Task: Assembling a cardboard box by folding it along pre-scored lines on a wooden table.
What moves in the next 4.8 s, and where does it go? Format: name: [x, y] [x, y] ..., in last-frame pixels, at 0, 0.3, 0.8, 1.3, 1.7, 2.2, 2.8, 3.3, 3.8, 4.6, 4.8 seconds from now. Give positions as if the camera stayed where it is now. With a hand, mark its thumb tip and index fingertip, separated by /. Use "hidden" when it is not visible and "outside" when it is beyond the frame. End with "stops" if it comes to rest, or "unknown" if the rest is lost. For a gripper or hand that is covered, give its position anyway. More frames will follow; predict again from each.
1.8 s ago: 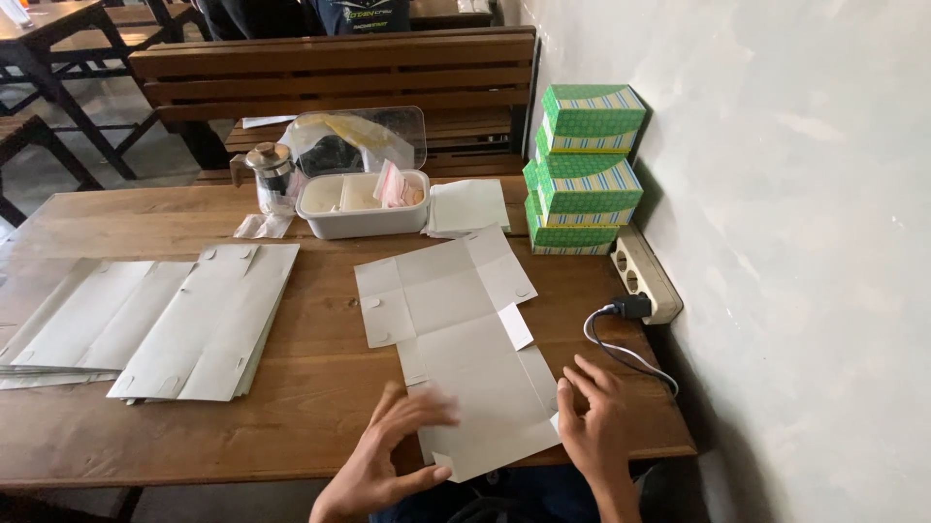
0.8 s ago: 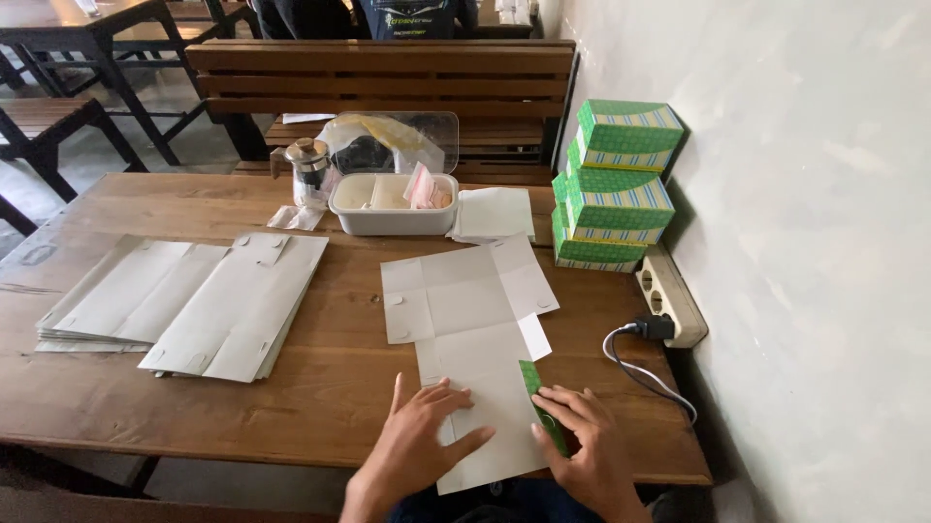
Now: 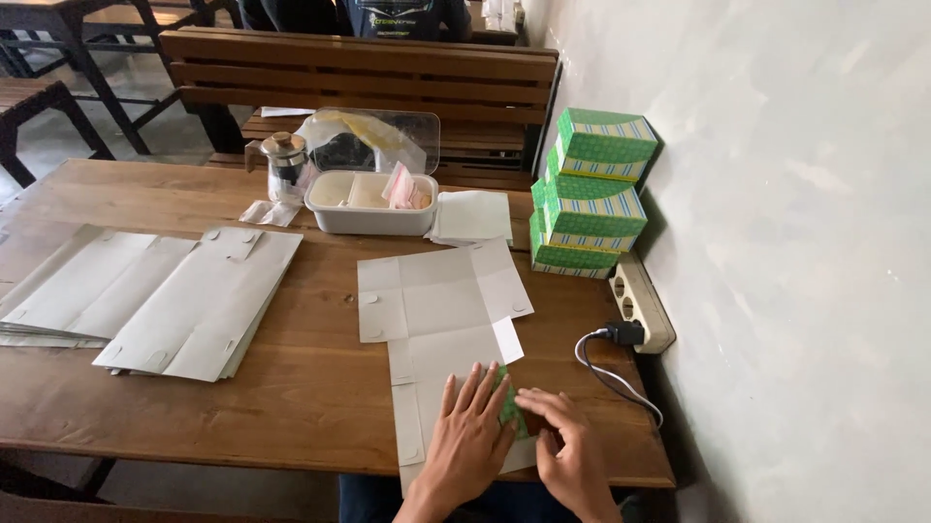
left hand: [516, 419]/[509, 377] [517, 427]/[506, 376] [501, 427]/[504, 380] [511, 437]/[502, 381] [508, 438]/[498, 378] [504, 438]/[500, 381] [513, 438]/[499, 381] stops
right hand: [543, 432]/[515, 403] [540, 432]/[513, 403] [518, 468]/[511, 430] [514, 444]/[510, 407] [505, 404]/[500, 372] [503, 424]/[503, 386] [526, 471]/[518, 436] [517, 441]/[509, 410] [508, 417]/[504, 386] [501, 393]/[500, 362] [502, 397]/[500, 364]

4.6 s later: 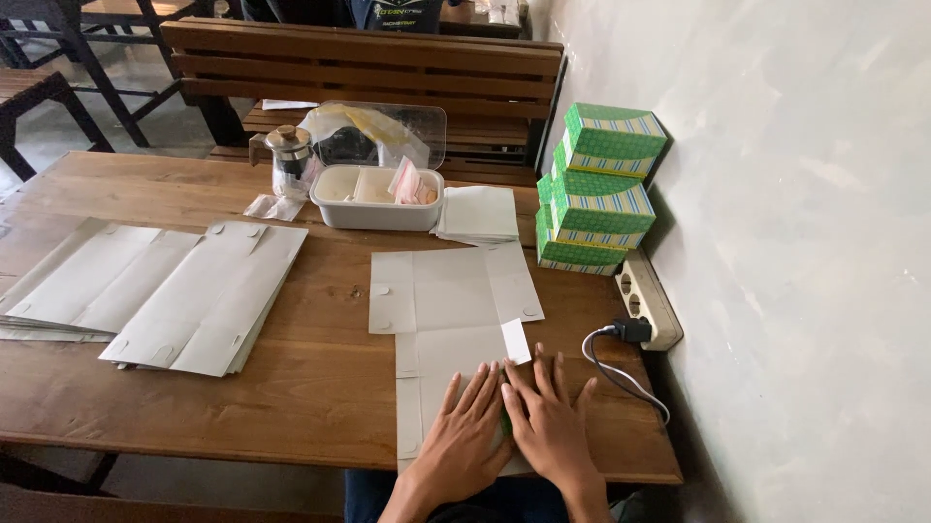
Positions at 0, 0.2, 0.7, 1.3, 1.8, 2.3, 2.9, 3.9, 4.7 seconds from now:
left hand: [518, 440]/[510, 377] [517, 441]/[510, 376] [518, 438]/[507, 378] [519, 438]/[507, 377] [517, 443]/[511, 376] [520, 440]/[507, 379] [513, 440]/[507, 374] [437, 448]/[400, 394] [448, 464]/[437, 415]
right hand: [507, 390]/[505, 359] [508, 393]/[506, 360] [525, 453]/[520, 414] [518, 431]/[513, 397] [505, 387]/[502, 356] [526, 462]/[521, 422] [509, 403]/[509, 371] [492, 423]/[478, 385] [450, 440]/[437, 403]

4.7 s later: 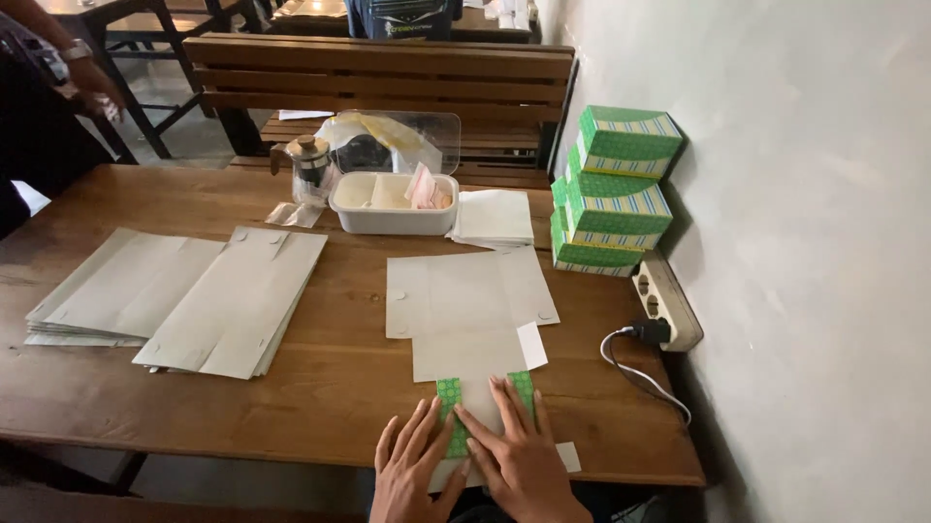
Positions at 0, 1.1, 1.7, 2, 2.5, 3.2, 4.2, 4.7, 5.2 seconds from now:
left hand: [466, 464]/[454, 415] [452, 414]/[446, 388] [450, 461]/[458, 427] [444, 482]/[459, 457] [441, 452]/[454, 431] [441, 407]/[448, 404] [445, 442]/[459, 454] [440, 440]/[460, 451] [454, 428]/[453, 393]

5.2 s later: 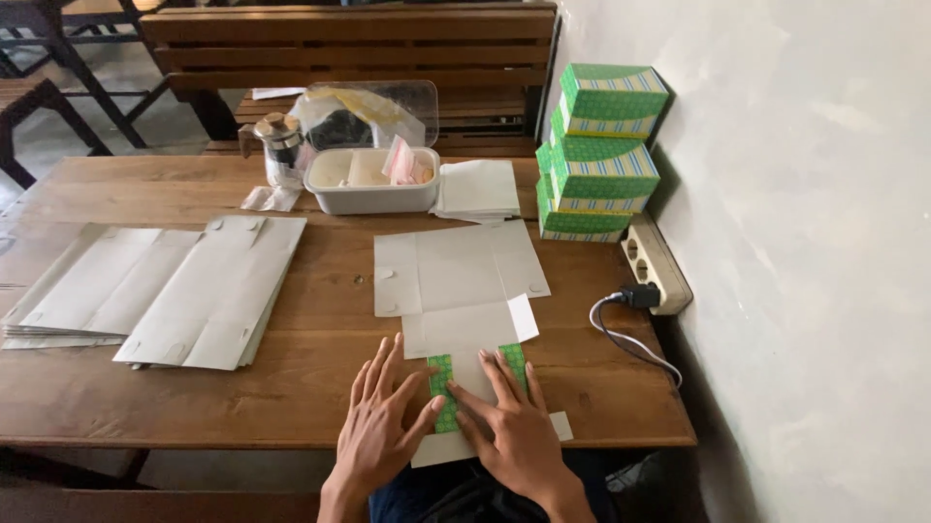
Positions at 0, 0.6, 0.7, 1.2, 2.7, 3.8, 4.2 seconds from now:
green and white cardboard box blank: [465, 328] [464, 330] [465, 331] [462, 350] [485, 432] stops
left hand: [441, 403]/[439, 370] [452, 420]/[430, 348] [452, 427]/[432, 352] [423, 440]/[422, 390] [525, 400]/[519, 341] [516, 391]/[524, 339] [523, 372]/[531, 340]
right hand: [456, 414]/[446, 384] [466, 411]/[466, 372] [473, 411]/[474, 374] [569, 396]/[529, 372] [538, 335]/[529, 330] [513, 382]/[511, 352] [528, 363]/[523, 348]

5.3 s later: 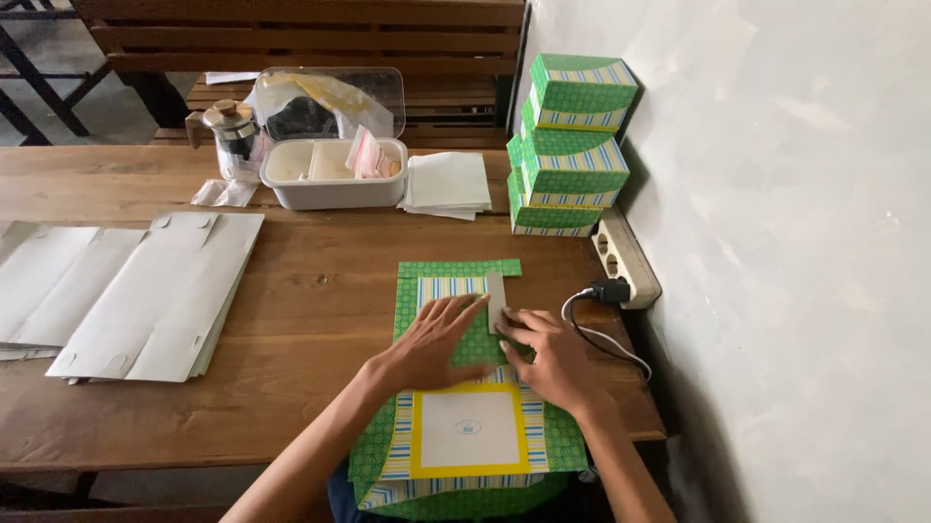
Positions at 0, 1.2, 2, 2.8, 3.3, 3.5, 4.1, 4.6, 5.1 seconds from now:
left hand: [492, 369]/[490, 297] [488, 329]/[498, 285] stops
right hand: [504, 344]/[499, 329] [485, 302]/[499, 279] [494, 359]/[503, 317] [488, 304]/[500, 282] [497, 351]/[502, 315] [498, 360]/[503, 321] [491, 315]/[496, 296] [487, 296]/[496, 277] [489, 327]/[497, 302]

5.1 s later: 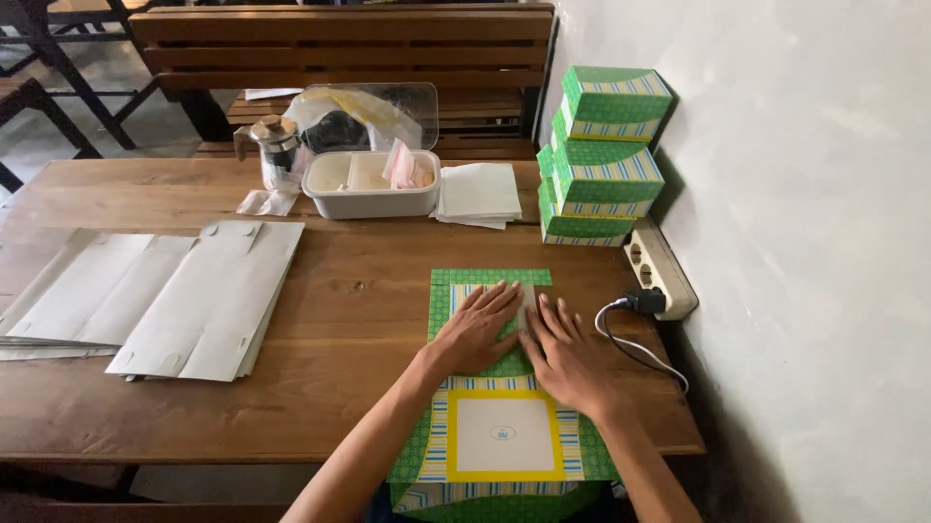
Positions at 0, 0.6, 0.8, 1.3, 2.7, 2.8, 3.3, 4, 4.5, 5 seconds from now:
left hand: [522, 338]/[524, 297] [524, 334]/[524, 292] [524, 336]/[524, 297] [522, 341]/[522, 301] [454, 280]/[434, 270] [454, 278]/[435, 268] [454, 290]/[437, 276] [463, 309]/[458, 297] [461, 301]/[451, 264] [461, 346]/[438, 256]
right hand: [521, 339]/[527, 314] [525, 350]/[530, 312] [522, 330]/[526, 305] [518, 306]/[525, 283] [470, 313]/[475, 283] [470, 314]/[475, 284] [470, 313]/[472, 283] [473, 311]/[464, 284] stops

